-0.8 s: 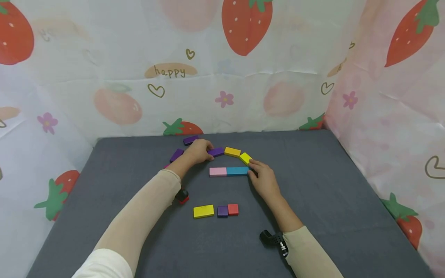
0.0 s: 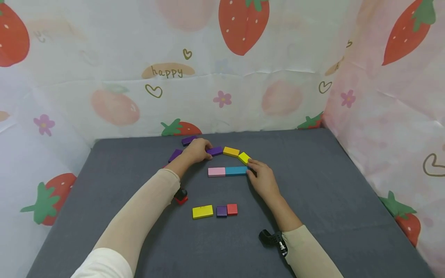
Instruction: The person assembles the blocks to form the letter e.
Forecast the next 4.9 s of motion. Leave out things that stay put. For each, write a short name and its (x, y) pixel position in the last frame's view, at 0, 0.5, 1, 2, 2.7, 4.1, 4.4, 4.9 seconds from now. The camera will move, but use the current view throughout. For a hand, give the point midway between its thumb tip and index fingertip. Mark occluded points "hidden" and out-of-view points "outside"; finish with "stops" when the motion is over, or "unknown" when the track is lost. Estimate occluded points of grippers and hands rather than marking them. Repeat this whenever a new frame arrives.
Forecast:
left hand: (211, 152) (211, 152) (211, 152) (211, 152) (211, 151) (185, 138) stops
right hand: (243, 165) (243, 165) (242, 164) (221, 147) (217, 147) stops

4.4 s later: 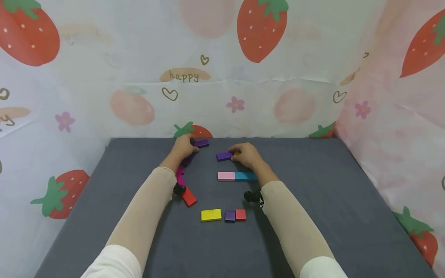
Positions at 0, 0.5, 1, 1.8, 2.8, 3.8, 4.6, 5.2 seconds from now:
purple rectangular block: (201, 144) (201, 144) (203, 144) (205, 156) (210, 161) stops
left hand: (197, 143) (198, 143) (200, 144) (201, 155) (207, 163) stops

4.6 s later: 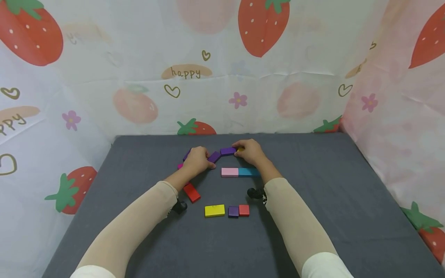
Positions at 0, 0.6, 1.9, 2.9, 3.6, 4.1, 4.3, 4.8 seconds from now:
left hand: (211, 161) (211, 161) (212, 162) (206, 154) (189, 151) (192, 155) stops

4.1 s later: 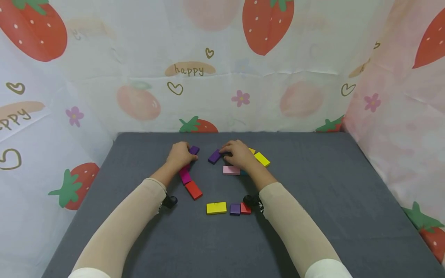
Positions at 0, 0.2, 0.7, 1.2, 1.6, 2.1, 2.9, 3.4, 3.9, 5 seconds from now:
purple rectangular block: (193, 151) (194, 150) (196, 152) (203, 163) (206, 166) (206, 169) (209, 171) stops
left hand: (193, 153) (193, 154) (195, 152) (204, 161) (206, 167) (205, 169) (209, 170) (210, 172) (210, 171) (204, 164)

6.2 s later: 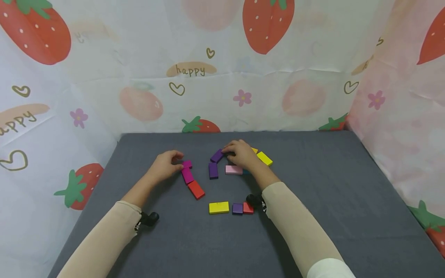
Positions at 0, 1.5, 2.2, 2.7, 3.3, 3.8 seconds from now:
small magenta square block: (187, 164) (186, 163) (197, 160) (208, 161) (218, 167) (221, 168)
left hand: (184, 159) (187, 160) (197, 158) (208, 161) (218, 165) (220, 166)

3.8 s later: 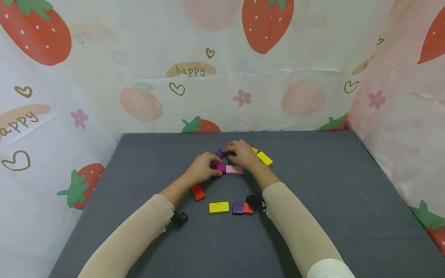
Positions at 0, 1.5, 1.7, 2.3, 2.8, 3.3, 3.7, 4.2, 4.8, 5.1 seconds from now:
left hand: (220, 166) (219, 166) (216, 164) (215, 168) (214, 168) (215, 168) (215, 168) (215, 167) (199, 161) (187, 166)
right hand: (223, 153) (223, 152) (223, 153) (222, 152) (222, 153) (220, 165) stops

